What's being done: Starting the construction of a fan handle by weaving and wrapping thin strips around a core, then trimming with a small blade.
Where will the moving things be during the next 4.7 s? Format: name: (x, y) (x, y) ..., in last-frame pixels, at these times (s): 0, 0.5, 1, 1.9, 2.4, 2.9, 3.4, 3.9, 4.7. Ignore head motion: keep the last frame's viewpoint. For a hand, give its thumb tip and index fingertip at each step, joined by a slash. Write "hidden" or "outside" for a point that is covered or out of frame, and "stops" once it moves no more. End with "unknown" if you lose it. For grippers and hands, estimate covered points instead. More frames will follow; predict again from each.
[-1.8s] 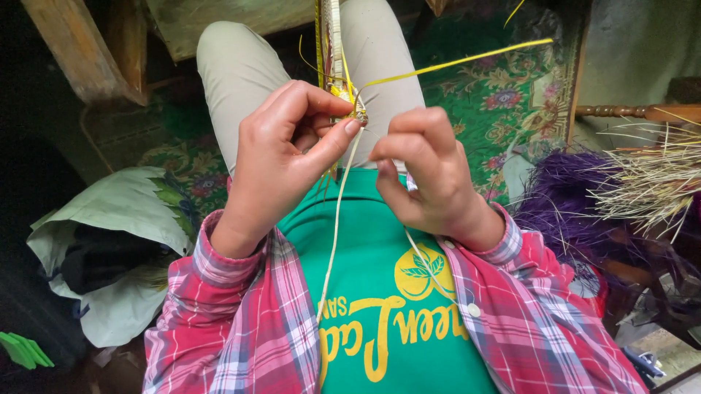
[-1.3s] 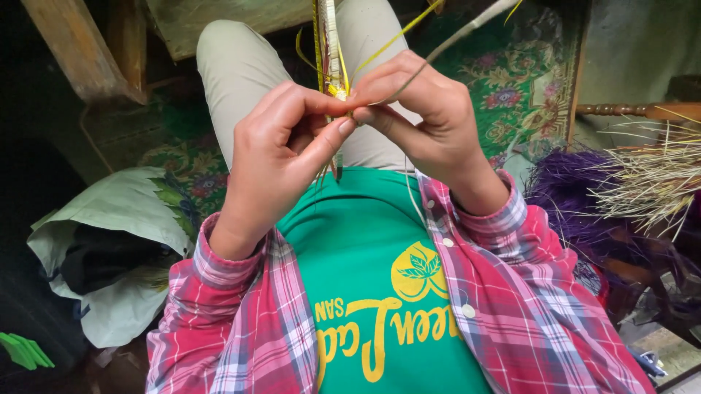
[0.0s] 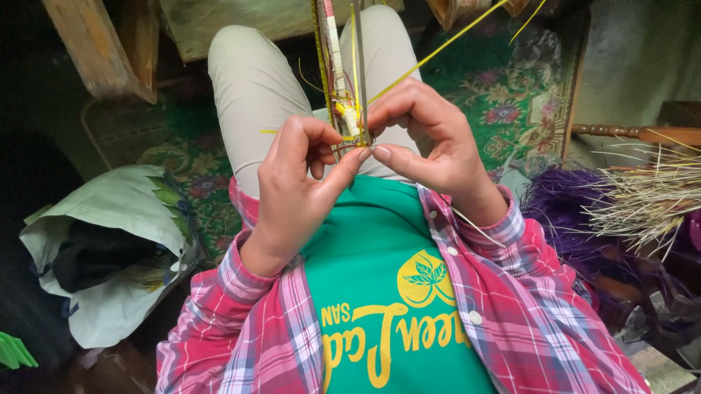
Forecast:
woven fan with handle strips: (344, 90) (342, 90) (343, 87) (331, 85) (325, 83) (332, 83) (338, 81) (337, 81) (337, 71)
left hand: (361, 150)/(332, 147) (371, 148)/(347, 144) (358, 144)/(355, 134) (353, 131)/(337, 138) (342, 124)/(330, 128) (330, 143)/(352, 139) (347, 144)/(350, 134) (349, 127)/(345, 119) (354, 131)/(357, 128)
right hand: (374, 148)/(375, 124) (370, 132)/(381, 129) (367, 153)/(385, 137) (369, 140)/(382, 148) (354, 129)/(364, 129) (368, 128)/(381, 129) (376, 124)/(388, 125) stops

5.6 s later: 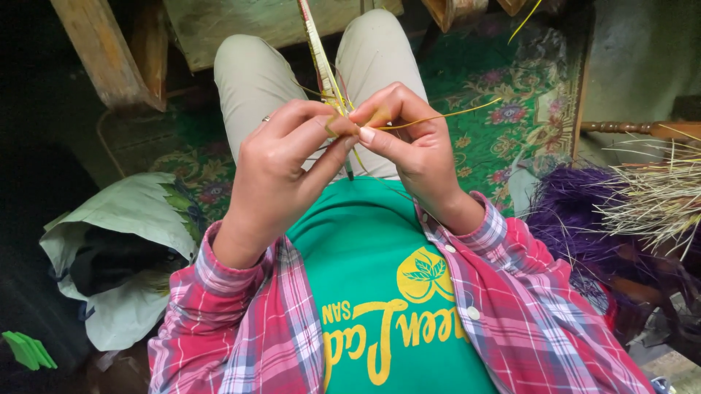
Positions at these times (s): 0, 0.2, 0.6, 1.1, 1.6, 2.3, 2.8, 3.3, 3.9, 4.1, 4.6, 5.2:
woven fan with handle strips: (328, 83) (331, 84) (327, 83) (327, 83) (317, 83) (323, 105) (322, 109) (321, 116) (323, 115) (322, 113) (340, 109) (335, 105)
left hand: (353, 133)/(352, 128) (343, 128)/(346, 130) (347, 133)/(329, 125) (345, 141)/(348, 137) (346, 150)/(340, 143) (336, 175)/(335, 150) (340, 180)/(337, 160) (351, 179)/(340, 170) (326, 185)/(342, 172) (338, 180)/(338, 168) (345, 164)/(347, 164) (349, 155)/(347, 161)
right hand: (359, 129)/(368, 131) (357, 134)/(371, 137) (358, 135)/(368, 138) (359, 142)/(370, 144) (352, 141)/(362, 140) (358, 131)/(346, 141) (355, 176)/(355, 168) (383, 183)/(388, 183) (321, 211)/(325, 205) (327, 214)/(324, 199) (363, 160)/(359, 142) (365, 153)/(360, 137)

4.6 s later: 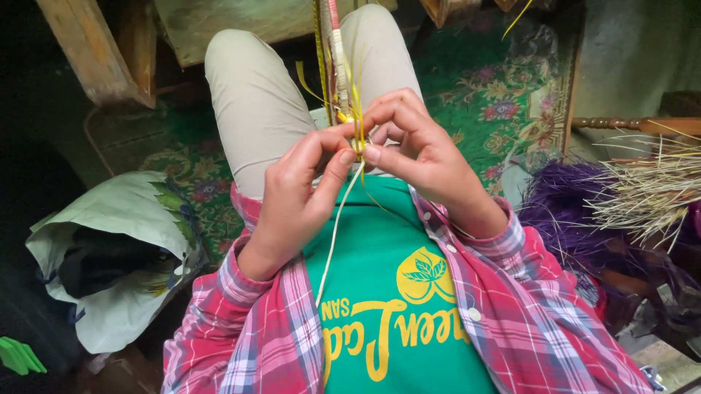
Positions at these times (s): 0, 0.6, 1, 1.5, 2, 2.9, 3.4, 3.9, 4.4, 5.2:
woven fan with handle strips: (343, 98) (338, 94) (337, 88) (339, 87) (335, 87) (344, 88) (344, 86) (345, 84) (342, 91) (343, 91)
left hand: (348, 154)/(350, 155) (353, 145)/(350, 152) (353, 137)/(348, 143) (266, 152)/(245, 56) (349, 158)/(330, 151) (365, 154)/(356, 160) (366, 154)/(352, 160) (365, 151)/(354, 157) stops
right hand: (366, 150)/(362, 132) (369, 143)/(363, 127) (373, 121)/(376, 124) (371, 118)/(378, 120) (357, 134)/(361, 132) (379, 134)/(386, 123) (374, 128)/(372, 127) (381, 182)/(366, 177) (373, 195)/(362, 181) (348, 204)/(403, 176)

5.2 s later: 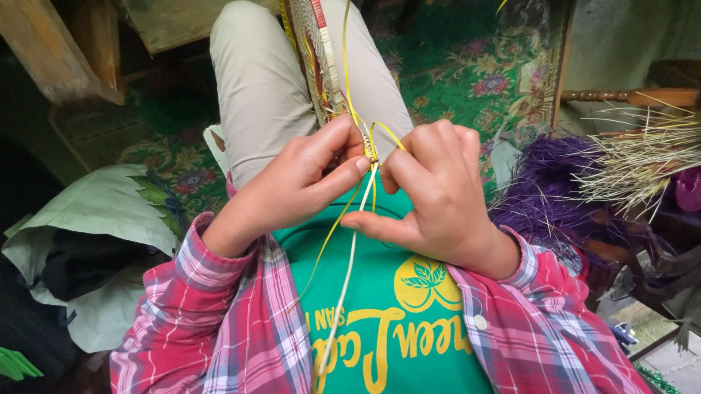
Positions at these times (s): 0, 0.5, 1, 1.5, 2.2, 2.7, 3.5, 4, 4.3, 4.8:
woven fan with handle strips: (334, 101) (332, 100) (332, 102) (325, 100) (321, 105) stops
left hand: (365, 162)/(351, 167) (364, 162)/(349, 168) (362, 165)/(349, 170) (351, 162)/(338, 167) (345, 174)/(325, 170) (341, 173)/(324, 176) (344, 177)/(330, 175) (340, 172)/(329, 178) (347, 175)/(330, 181) (347, 184)/(331, 181)
right hand: (345, 223)/(400, 189) (356, 201)/(351, 188) (382, 210)/(385, 186) (361, 159)/(358, 148) (341, 152)/(341, 146) (498, 36)/(437, 74) (351, 152)/(341, 148) (361, 206)/(349, 205) (441, 314)/(377, 210) (366, 180)/(360, 167)

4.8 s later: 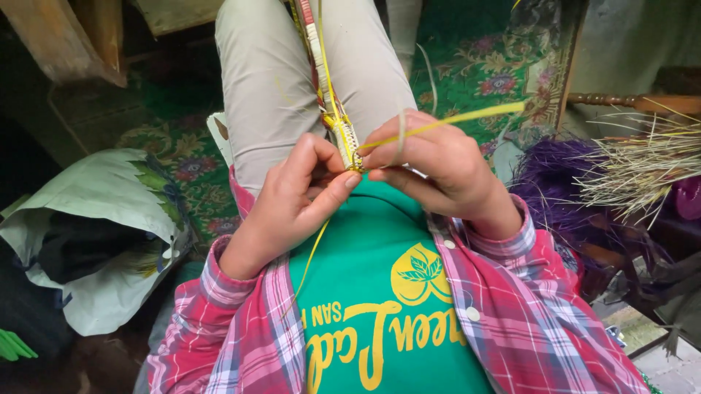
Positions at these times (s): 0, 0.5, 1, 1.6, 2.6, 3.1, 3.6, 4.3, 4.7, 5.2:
woven fan with handle strips: (330, 101) (323, 97) (317, 101) (320, 83) (318, 107) (315, 112) (316, 112) (317, 110) stops
small knife with wooden handle: hidden hidden hidden outside (412, 125) (397, 132) (374, 157) (349, 164) (359, 169) (410, 87)
left hand: (351, 179)/(335, 175) (352, 179)/(333, 164) (337, 183)/(313, 177) (341, 175)/(309, 170) (349, 183)/(366, 187) (352, 190)/(365, 193) (348, 189)/(366, 194) (349, 184)/(364, 189) (350, 188)/(377, 191) (340, 198)/(336, 180)
right hand: (372, 177)/(366, 163) (344, 152)/(345, 151) outside outside (423, 117)/(451, 128) (399, 129)/(434, 122) (374, 156)/(413, 146) (342, 165)/(388, 159) (348, 161)/(403, 162) (396, 146)/(401, 116)

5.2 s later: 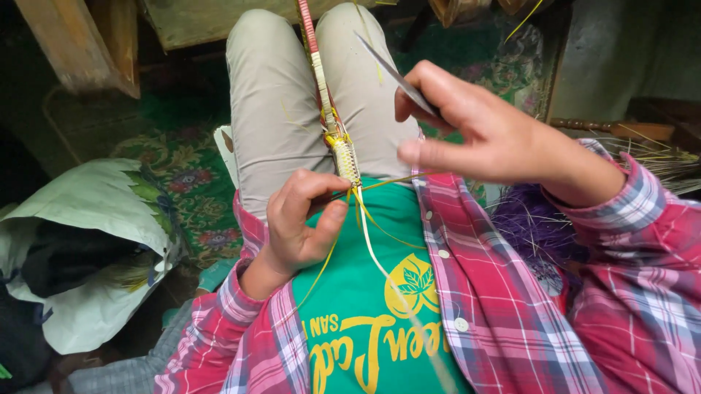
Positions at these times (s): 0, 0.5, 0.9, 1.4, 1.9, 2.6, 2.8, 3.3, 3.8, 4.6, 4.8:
woven fan with handle strips: (330, 118) (340, 116) (343, 110) (335, 98) (335, 89) (336, 89) (338, 91) (342, 100) (338, 93) (339, 110) (338, 110)
small knife with wooden handle: (416, 96) (376, 189) (397, 115) (435, 61) (392, 92) (390, 94) (387, 101) (401, 134) (372, 232) (540, 74) (480, 136)
left hand: (344, 201)/(341, 184) (345, 185)/(349, 177) (376, 167)/(380, 162) (375, 147)/(360, 155) (383, 144)/(369, 153) (392, 154)/(382, 161) (393, 154)/(382, 159) (385, 157)/(385, 161) (370, 131)/(359, 141) (344, 217)/(351, 198) (332, 187)/(334, 174)
right hand: (401, 151)/(406, 124) (382, 184)/(369, 178) (378, 167)/(388, 152) (444, 70)/(390, 21) (385, 142)/(404, 113) (397, 135)/(394, 118) (400, 137)/(394, 82) (400, 169)/(407, 134) (389, 243)/(395, 202) (530, 88)/(533, 80) (469, 161)/(488, 128)

